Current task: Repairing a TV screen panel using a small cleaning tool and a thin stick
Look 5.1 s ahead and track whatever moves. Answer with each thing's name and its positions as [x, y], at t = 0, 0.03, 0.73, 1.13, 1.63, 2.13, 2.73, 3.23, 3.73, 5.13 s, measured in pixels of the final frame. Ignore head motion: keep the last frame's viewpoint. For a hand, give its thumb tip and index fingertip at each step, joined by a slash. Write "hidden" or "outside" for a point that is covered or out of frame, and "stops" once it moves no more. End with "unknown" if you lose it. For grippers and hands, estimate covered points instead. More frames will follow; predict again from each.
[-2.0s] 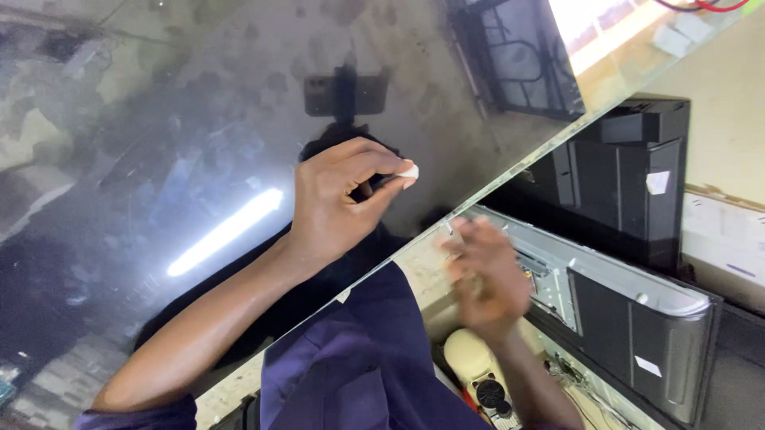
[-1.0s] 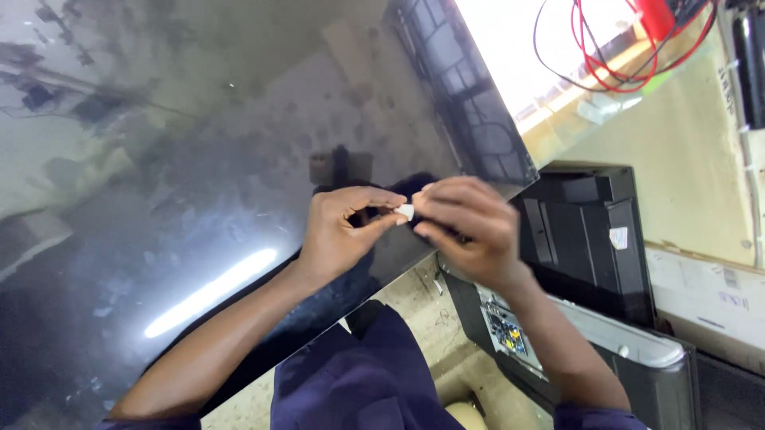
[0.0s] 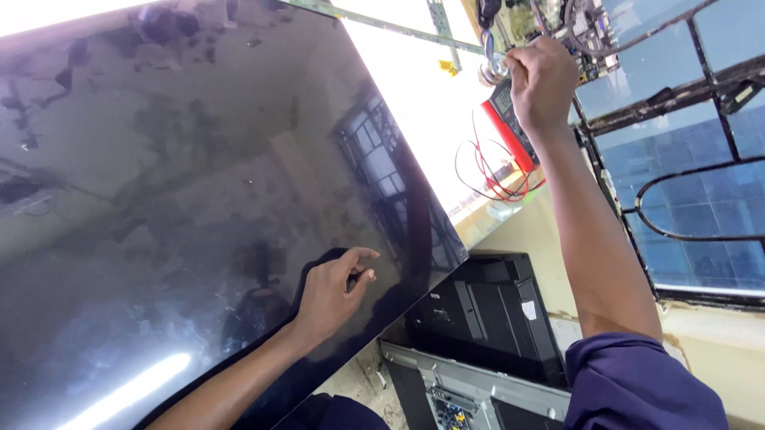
small white cleaning wad: [506, 60] [504, 57] [496, 65] [498, 64] [431, 221] [371, 365] [364, 363] [388, 400] [446, 390] [365, 360]
left hand: [373, 271]/[376, 256] [373, 271]/[375, 255] [369, 270]/[374, 252] [372, 269]/[375, 253] [377, 268]/[380, 257] [382, 276]/[386, 266] [383, 281]/[388, 271] stops
right hand: [506, 52]/[509, 55] [504, 52]/[508, 53] [494, 65]/[498, 61] [497, 63]/[499, 62] [542, 153]/[549, 168] [372, 364]/[373, 366] [365, 365]/[367, 363] [380, 407]/[395, 400] [450, 390]/[448, 396] [369, 356]/[366, 366]

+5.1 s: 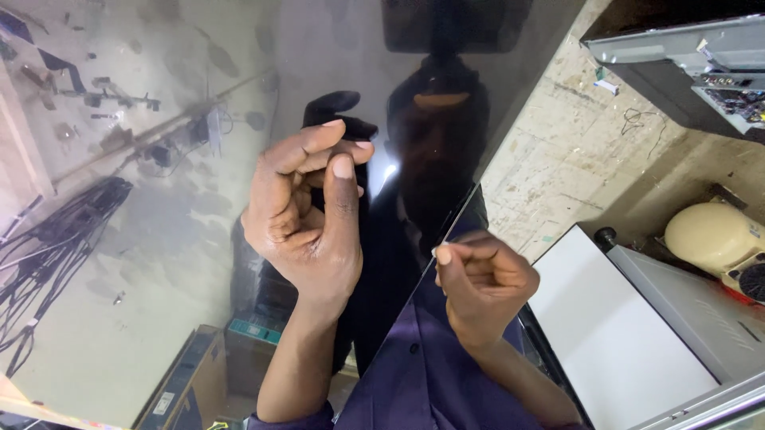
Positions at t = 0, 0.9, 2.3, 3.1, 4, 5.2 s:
small white cleaning wad: [438, 251] [448, 236] [444, 252] [437, 254] [444, 252] [444, 253]
left hand: [339, 154]/[332, 136] [342, 156]/[332, 135] [354, 156]/[343, 137] [347, 158]/[336, 139] [345, 156]/[336, 137] [335, 158]/[333, 143]
right hand: [440, 243]/[445, 256] [499, 223]/[477, 267] [442, 248]/[451, 260] [436, 252]/[446, 261] [439, 256]/[449, 249] [440, 255]/[456, 250]

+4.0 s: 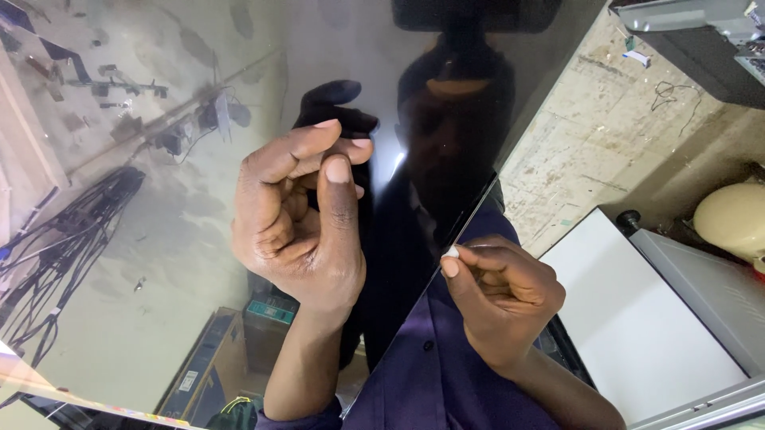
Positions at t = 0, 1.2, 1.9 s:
small white cleaning wad: [451, 253] [451, 253] [486, 226]
left hand: [331, 158]/[322, 135] [320, 160]/[318, 142] [315, 169]/[319, 145]
right hand: [446, 257]/[457, 250] [447, 256]/[464, 250] [477, 244]/[496, 240]

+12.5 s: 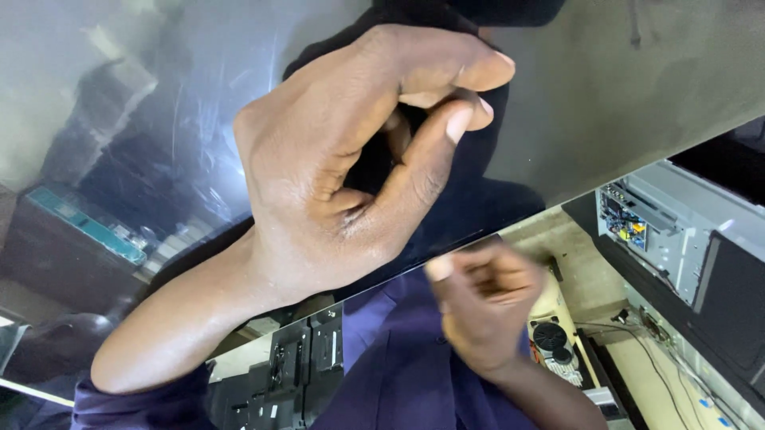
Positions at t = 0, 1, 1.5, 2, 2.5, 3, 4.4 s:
small white cleaning wad: [434, 264] [432, 267] [425, 267] [411, 269] [420, 262] [435, 267] hidden
right hand: [447, 256]/[462, 267] [449, 253]/[463, 268] [434, 262]/[452, 268] [406, 271]/[422, 275] [427, 258]/[438, 265] [432, 268]/[440, 276] unknown

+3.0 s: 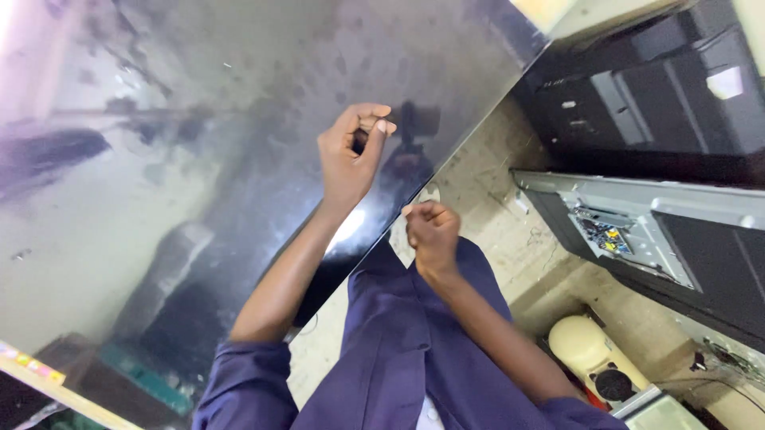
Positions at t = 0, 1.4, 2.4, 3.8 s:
small white cleaning wad: [406, 209] outside outside outside
left hand: [380, 117]/[386, 109] [389, 312]/[389, 302] [448, 330]/[435, 322] [440, 326]/[438, 317]
right hand: [405, 210]/[410, 213] outside outside outside

